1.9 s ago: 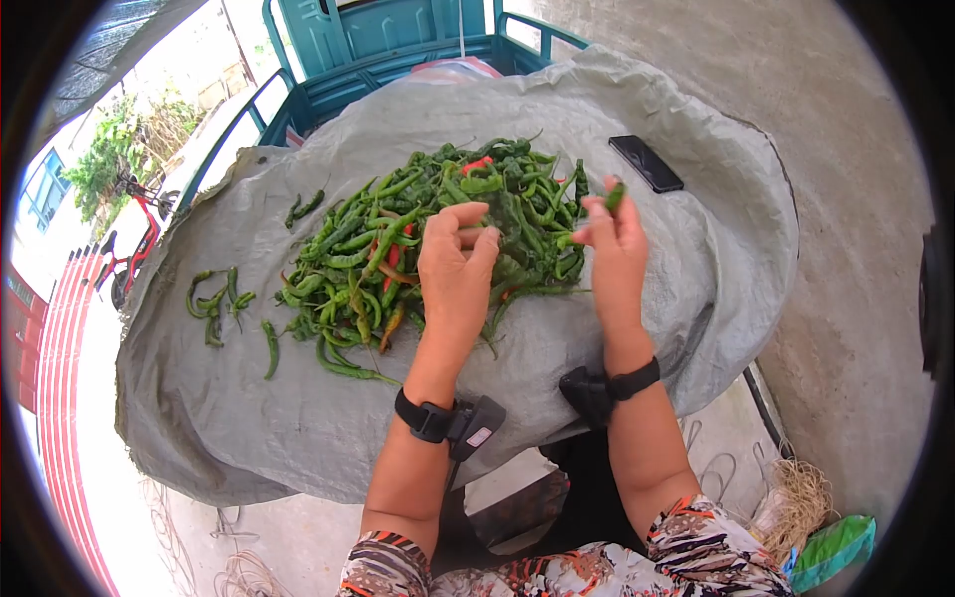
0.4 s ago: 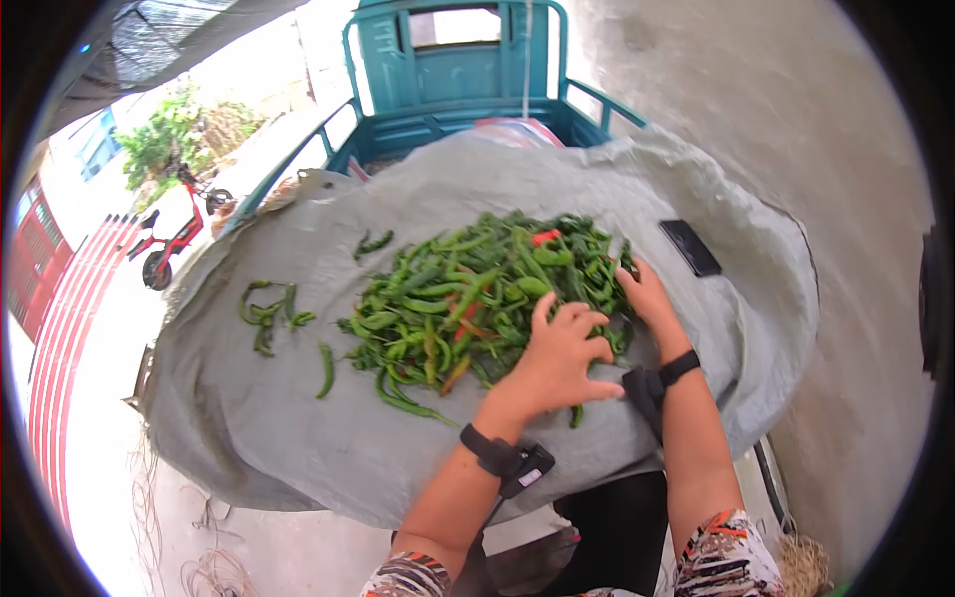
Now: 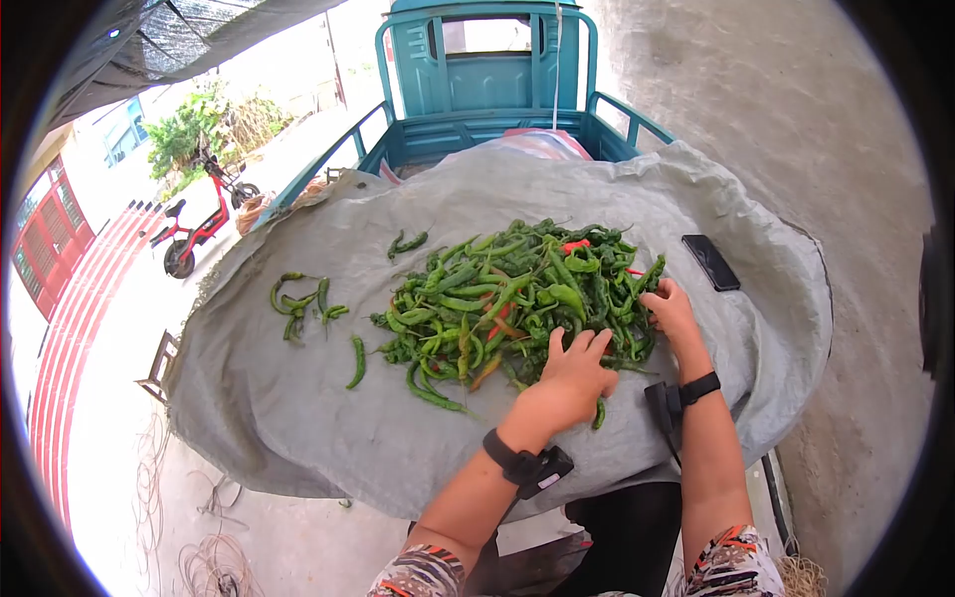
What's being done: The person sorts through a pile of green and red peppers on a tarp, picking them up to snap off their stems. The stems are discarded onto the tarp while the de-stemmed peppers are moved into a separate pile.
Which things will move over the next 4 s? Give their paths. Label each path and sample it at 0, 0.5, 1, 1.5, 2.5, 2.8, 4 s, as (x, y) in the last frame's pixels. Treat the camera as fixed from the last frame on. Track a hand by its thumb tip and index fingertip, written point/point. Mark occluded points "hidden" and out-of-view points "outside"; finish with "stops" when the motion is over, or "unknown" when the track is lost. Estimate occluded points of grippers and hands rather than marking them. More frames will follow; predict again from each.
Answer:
left hand: (589, 407)/(601, 391) (616, 336)/(607, 312) (623, 323)/(615, 325) (646, 338)/(642, 317) (594, 292)/(552, 256) (605, 305)/(598, 280) (618, 242)/(607, 214)
right hand: (641, 294)/(646, 293) (655, 290)/(647, 282) (659, 298)/(645, 292) (669, 307)/(647, 301) (668, 314)/(676, 293) (666, 322)/(667, 309) (665, 323)/(666, 307)

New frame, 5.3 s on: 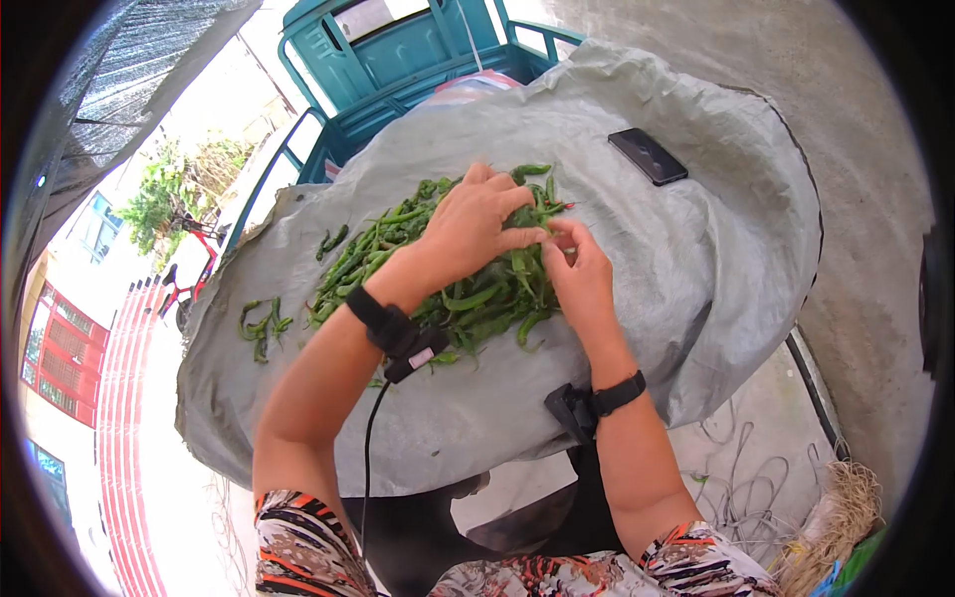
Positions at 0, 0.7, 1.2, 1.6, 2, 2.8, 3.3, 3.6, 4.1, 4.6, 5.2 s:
long arched green pepper: hidden hidden (486, 253) (485, 210) (555, 216) (555, 216) (555, 216) hidden hidden hidden hidden
curved brownish green pepper: hidden (432, 273) (432, 273) (432, 273) (451, 282) (605, 220) (588, 229) stops
crinkled green pepper: hidden hidden hidden hidden hidden hidden (517, 242) (548, 186) hidden hidden hidden
thick green pepper: hidden hidden hidden hidden hidden hidden (502, 292) (497, 295) (481, 258) (590, 211) hidden
long thin green pepper: hidden hidden hidden hidden hidden hidden hidden hidden (417, 292) (417, 292) (461, 275)
left hand: (537, 236)/(522, 210) (496, 266)/(484, 231) (453, 256)/(450, 241) (444, 251)/(431, 236) (489, 285)/(479, 273) (506, 305)/(508, 275) (500, 307)/(500, 268) (485, 310)/(489, 280) (464, 278)/(463, 247) (477, 320)/(462, 299) (436, 270)/(423, 260)
right hand: (547, 246)/(546, 232) (579, 209)/(574, 204) (545, 233)/(552, 234) (546, 238)/(540, 248) (597, 217)/(594, 220) (572, 240)/(580, 213) (512, 254)/(512, 215) (556, 224)/(563, 199) (502, 249)/(496, 242) (582, 219)/(593, 202) (467, 288)/(474, 282)

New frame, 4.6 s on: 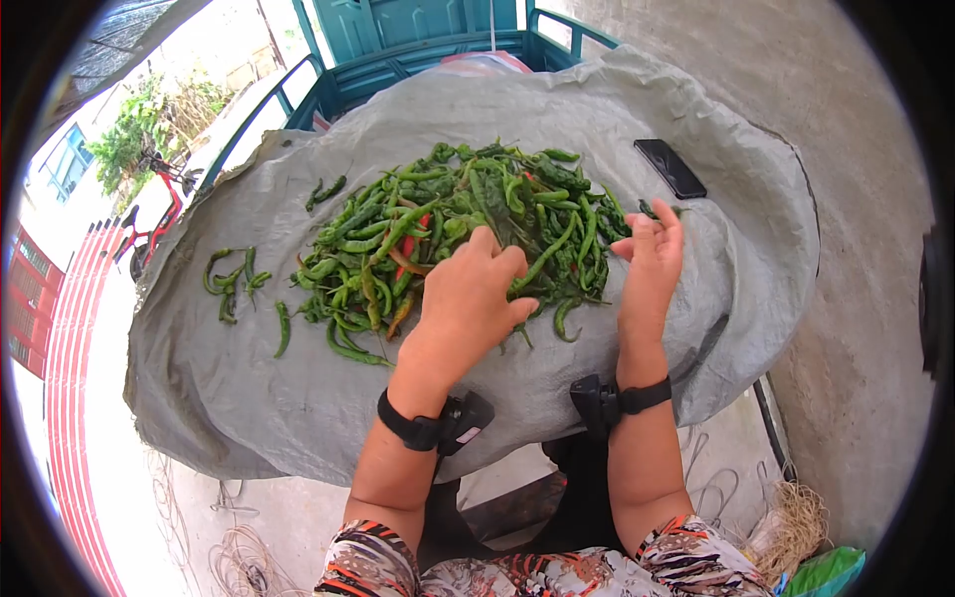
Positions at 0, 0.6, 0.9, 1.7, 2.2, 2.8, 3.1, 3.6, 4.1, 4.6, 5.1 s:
narrow dark green pepper: hidden (510, 245) (609, 183) hidden hidden hidden hidden hidden hidden hidden hidden
long thin green pepper: (549, 251) (547, 246) (546, 244) (629, 202) (635, 229) (640, 254) (640, 254) (640, 254) hidden hidden hidden
hooked bright green pepper: hidden hidden hidden hidden hidden (574, 194) (560, 204) (557, 205) (496, 182) (527, 202) (630, 161)
long olive green pepper: hidden hidden hidden hidden hidden (540, 166) (511, 166) (474, 191) (572, 177) hidden hidden
left hand: (525, 301)/(514, 275) (501, 238)/(489, 223) (527, 278)/(524, 256) (497, 245)/(498, 214) (502, 210)/(507, 188) (494, 203)/(497, 192) (496, 220)/(488, 201) (527, 237)/(520, 230) (468, 212)/(482, 212) (484, 218)/(499, 221) (482, 234)/(479, 211)
right hand: (644, 217)/(650, 202) (529, 264)/(535, 259) (617, 219)/(616, 222) (642, 212)/(644, 197) (614, 216)/(620, 193) (555, 237)/(562, 207) (556, 229)/(558, 216) (537, 238)/(541, 217) (614, 212)/(618, 195) (606, 221)/(617, 196) (620, 204)/(633, 185)

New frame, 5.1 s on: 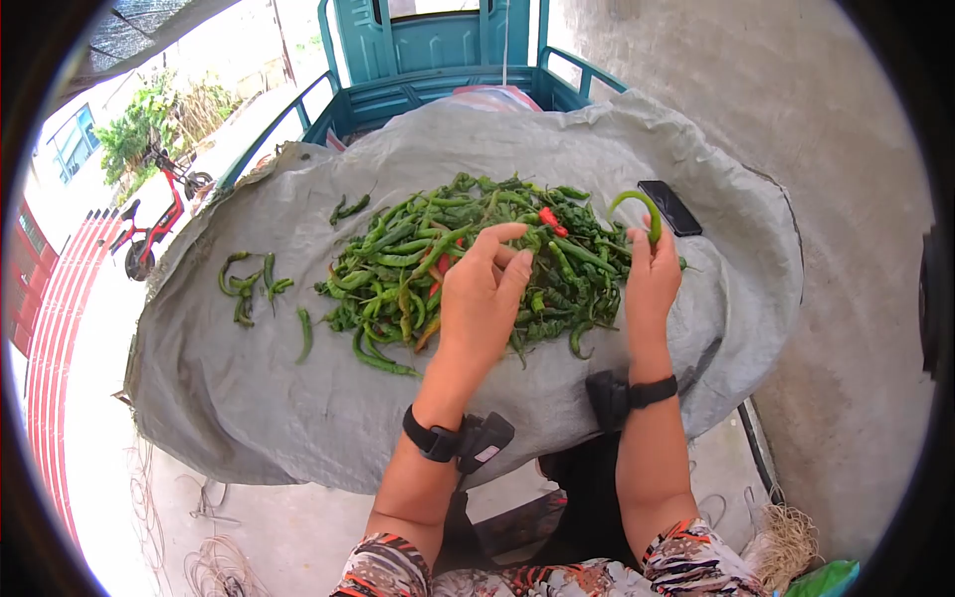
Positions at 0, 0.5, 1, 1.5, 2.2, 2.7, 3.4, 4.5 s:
left hand: (526, 256)/(522, 237) (497, 266)/(495, 247) (499, 277)/(499, 262) (503, 260)/(509, 247) (506, 263)/(512, 253) (508, 267)/(514, 256) (503, 266)/(514, 254) (386, 233)/(393, 213)
right hand: (632, 238)/(643, 223) (563, 205)/(570, 186) (591, 155)/(594, 154) (542, 208)/(552, 175) (542, 216)/(546, 190) (545, 214)/(548, 194) (537, 203)/(529, 194) (478, 214)/(475, 187)

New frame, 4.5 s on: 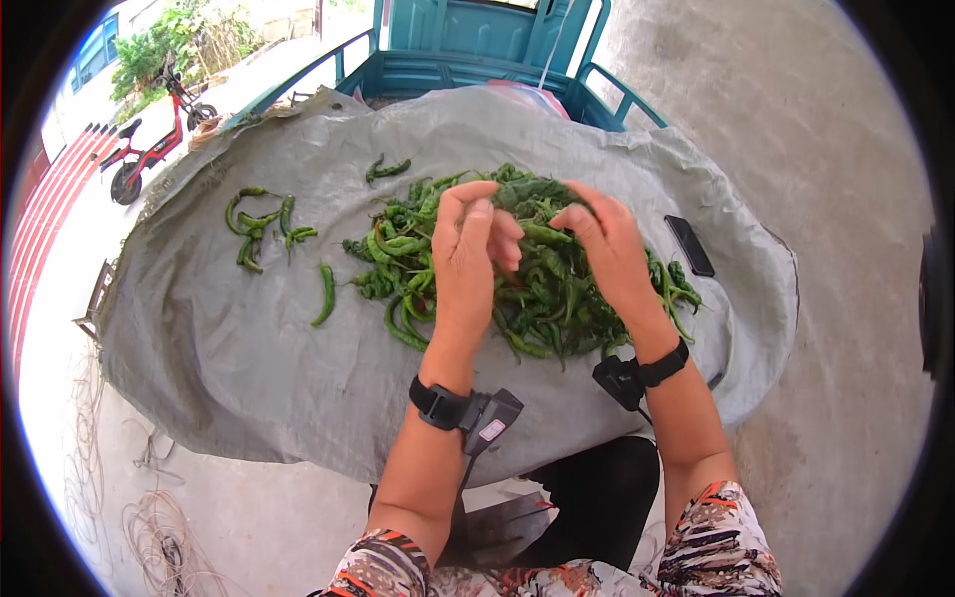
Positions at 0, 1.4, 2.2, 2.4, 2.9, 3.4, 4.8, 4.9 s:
curled dark green pepper: hidden hidden hidden hidden hidden hidden (676, 224) (676, 250)
left hand: (483, 205)/(489, 185) (605, 261)/(604, 241) (590, 255)/(588, 245) (601, 244)/(600, 225) (597, 330)/(613, 311) (613, 298)/(617, 281) (563, 294)/(584, 264) (560, 296)/(579, 268)
right hand: (572, 212)/(570, 185) (655, 265)/(650, 249) (586, 304)/(588, 274) (613, 277)/(610, 257) (689, 253)/(686, 245) (645, 275)/(633, 280) (694, 256)/(681, 249) (678, 260)/(666, 258)

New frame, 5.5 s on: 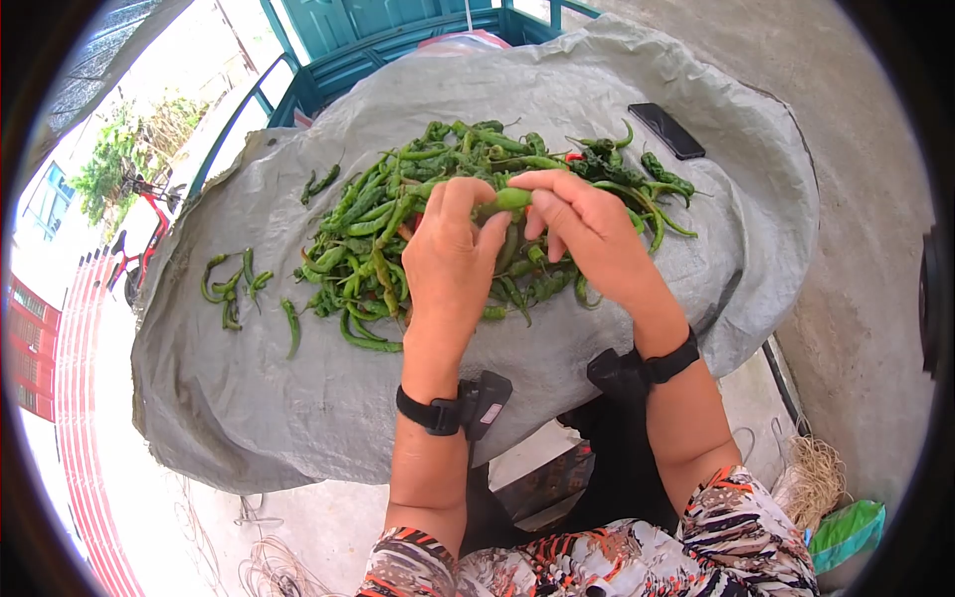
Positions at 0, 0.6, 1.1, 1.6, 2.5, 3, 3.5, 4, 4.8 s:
short red pepper: (526, 191) (530, 198) (528, 200) (538, 185) (575, 150) stops
large wrinkled green pepper: hidden hidden hidden hidden (563, 229) (605, 209) hidden hidden hidden
twisted light green pepper: hidden hidden hidden hidden hidden hidden hidden (477, 189) (532, 198)
left hand: (499, 226)/(485, 197) (530, 251)/(533, 227) (512, 235)/(502, 212) (508, 211)/(501, 189) (544, 255)/(546, 242) (544, 260)/(540, 223) (540, 244)/(534, 237) (449, 187)/(439, 169) (511, 202)/(498, 172)
right hand: (538, 199)/(520, 187) (582, 211)/(585, 186) (564, 209)/(569, 201) (570, 190)/(574, 150) (580, 225)/(596, 227) (656, 141)/(653, 163) (633, 162)/(629, 156) (577, 196)/(570, 185) (549, 214)/(549, 189)

